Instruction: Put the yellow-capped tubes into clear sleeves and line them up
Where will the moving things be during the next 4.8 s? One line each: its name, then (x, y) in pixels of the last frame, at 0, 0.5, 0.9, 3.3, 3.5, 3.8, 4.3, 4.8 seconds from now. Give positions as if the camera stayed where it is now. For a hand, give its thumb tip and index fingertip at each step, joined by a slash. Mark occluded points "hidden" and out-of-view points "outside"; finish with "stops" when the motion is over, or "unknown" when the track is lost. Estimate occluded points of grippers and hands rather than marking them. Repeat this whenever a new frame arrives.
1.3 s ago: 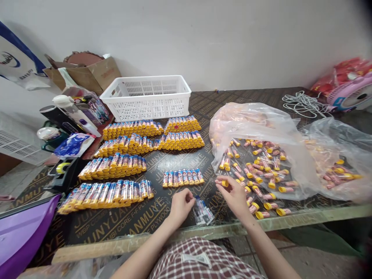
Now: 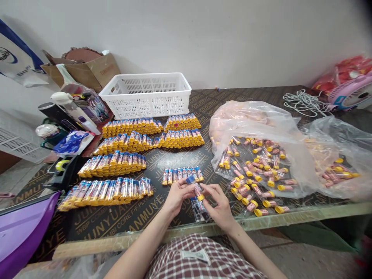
yellow-capped tube: (198, 193) (202, 202) (202, 203) (157, 177) (157, 177) (157, 177) (166, 177) (170, 173)
clear sleeve with blue top: (195, 188) (201, 198) (201, 199) (157, 175) (157, 175) (157, 175) (166, 175) (170, 171)
row of sleeved tubes: (183, 175) (183, 175) (183, 175) (183, 175) (183, 175) (183, 175) (185, 177) (192, 172)
left hand: (196, 185)/(194, 181) (205, 194)/(202, 196) (205, 195)/(201, 197) unknown
right hand: (206, 198)/(201, 184) (206, 211)/(201, 183) (206, 211)/(203, 183) unknown

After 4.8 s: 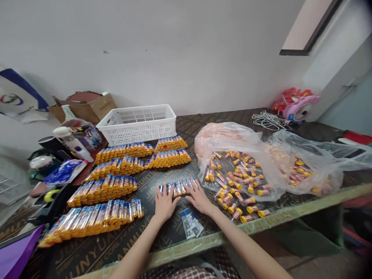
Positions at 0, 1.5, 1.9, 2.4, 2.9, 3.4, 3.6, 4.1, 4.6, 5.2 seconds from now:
yellow-capped tube: hidden hidden (222, 179) (205, 190) (193, 204) (189, 214) (191, 220) (191, 221) (191, 221) (191, 218)
clear sleeve with blue top: hidden (190, 222) (192, 220) (183, 201) (180, 200) (185, 208) (190, 216) stops
left hand: (179, 197)/(173, 186) (184, 215)/(186, 221) (187, 216)/(185, 219) (179, 199)/(178, 200) (173, 195)/(174, 201) (187, 205)/(186, 203) (191, 210)/(192, 214) (193, 213)/(191, 217) (193, 213)/(192, 216) (191, 208)/(189, 215)
right hand: (187, 198)/(184, 187) (223, 182)/(220, 180) (223, 180)/(222, 179) (208, 192)/(208, 189) (199, 214)/(195, 204) (196, 219)/(192, 202) (197, 227)/(191, 200) (196, 231)/(191, 202) (195, 231)/(192, 200) (195, 228)/(189, 199)

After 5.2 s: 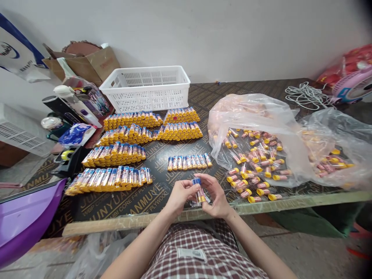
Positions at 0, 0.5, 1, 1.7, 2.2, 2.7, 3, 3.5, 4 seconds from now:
yellow-capped tube: (201, 194) (166, 161) stops
clear sleeve with blue top: (199, 191) (166, 159) (165, 163) stops
yellow-capped tube: hidden hidden (229, 178) (223, 168) (213, 175) (203, 178) (197, 180) (198, 190) (201, 195)
clear sleeve with blue top: hidden hidden (195, 194) (196, 193) (193, 184) (186, 175) (188, 176) (195, 185) (200, 191)
left hand: (201, 185)/(198, 190) (173, 160)/(167, 164) (190, 180)/(188, 180) (192, 190)/(193, 191) (191, 180)/(187, 180) (182, 169)/(181, 174) (182, 169)/(182, 175) (198, 181)/(198, 182) (204, 187)/(203, 187)
right hand: (203, 202)/(200, 176) (205, 188)/(211, 165) (228, 177)/(225, 170) (221, 171)/(219, 166) (215, 180)/(213, 175) (210, 187)/(205, 179) (206, 190)/(200, 181) (203, 195)/(204, 173) (204, 202)/(202, 176)

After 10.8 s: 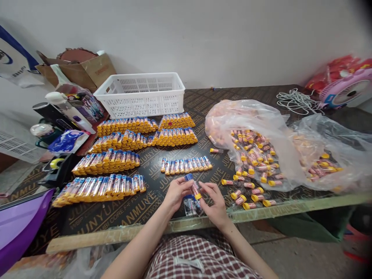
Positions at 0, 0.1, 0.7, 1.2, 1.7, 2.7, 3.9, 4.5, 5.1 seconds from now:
yellow-capped tube: (196, 191) (197, 191) (195, 201) (189, 196) (184, 191) (162, 166) (158, 169) stops
clear sleeve with blue top: (193, 185) (195, 188) (194, 198) (188, 193) (183, 189) (162, 165) (158, 167) stops
yellow-capped tube: hidden hidden hidden hidden hidden (228, 159) (208, 183) (201, 185) (194, 193)
clear sleeve with blue top: hidden hidden hidden hidden hidden (189, 202) (188, 188) (185, 180) (190, 187)
left hand: (194, 181)/(193, 180) (197, 183)/(196, 185) (199, 188)/(198, 191) (199, 188)/(195, 192) (192, 181)/(189, 186) (166, 162)/(165, 158) (186, 185)/(180, 184) (180, 174)/(180, 179) (191, 183)/(190, 181)
right hand: (203, 196)/(200, 182) (203, 197)/(203, 178) (202, 206)/(197, 178) (201, 206)/(198, 179) (197, 201)/(197, 173) (225, 161)/(225, 151) (211, 189)/(209, 183) (208, 195)/(205, 186) (202, 198)/(198, 183)

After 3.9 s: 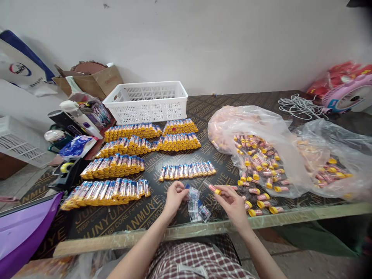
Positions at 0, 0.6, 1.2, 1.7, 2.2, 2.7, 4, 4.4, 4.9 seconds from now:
yellow-capped tube: (213, 188) (206, 189) (199, 198) (201, 206) (202, 205) (202, 205) (162, 174) stops
clear sleeve with blue top: (192, 193) (190, 185) (195, 192) (201, 202) (201, 202) (201, 201) (163, 173) stops
yellow-capped tube: (232, 188) (232, 188) (232, 188) (232, 188) (232, 188) (232, 188) (231, 188) (217, 191) (208, 189)
clear sleeve with blue top: hidden hidden hidden hidden hidden hidden (195, 204) (195, 202) (191, 187)
left hand: (190, 190)/(184, 189) (185, 179)/(184, 184) (196, 187)/(195, 185) (205, 199)/(204, 200) (205, 198)/(204, 199) (205, 198)/(203, 200) (191, 198)/(191, 198) (191, 200)/(190, 201) (189, 185)/(186, 184)
right hand: (215, 194)/(214, 188) (213, 200)/(210, 191) (207, 203)/(203, 187) (207, 215)/(201, 186) (207, 216)/(204, 185) (207, 216)/(203, 185) (235, 191)/(224, 182) (217, 192)/(213, 190) (215, 197)/(212, 189)

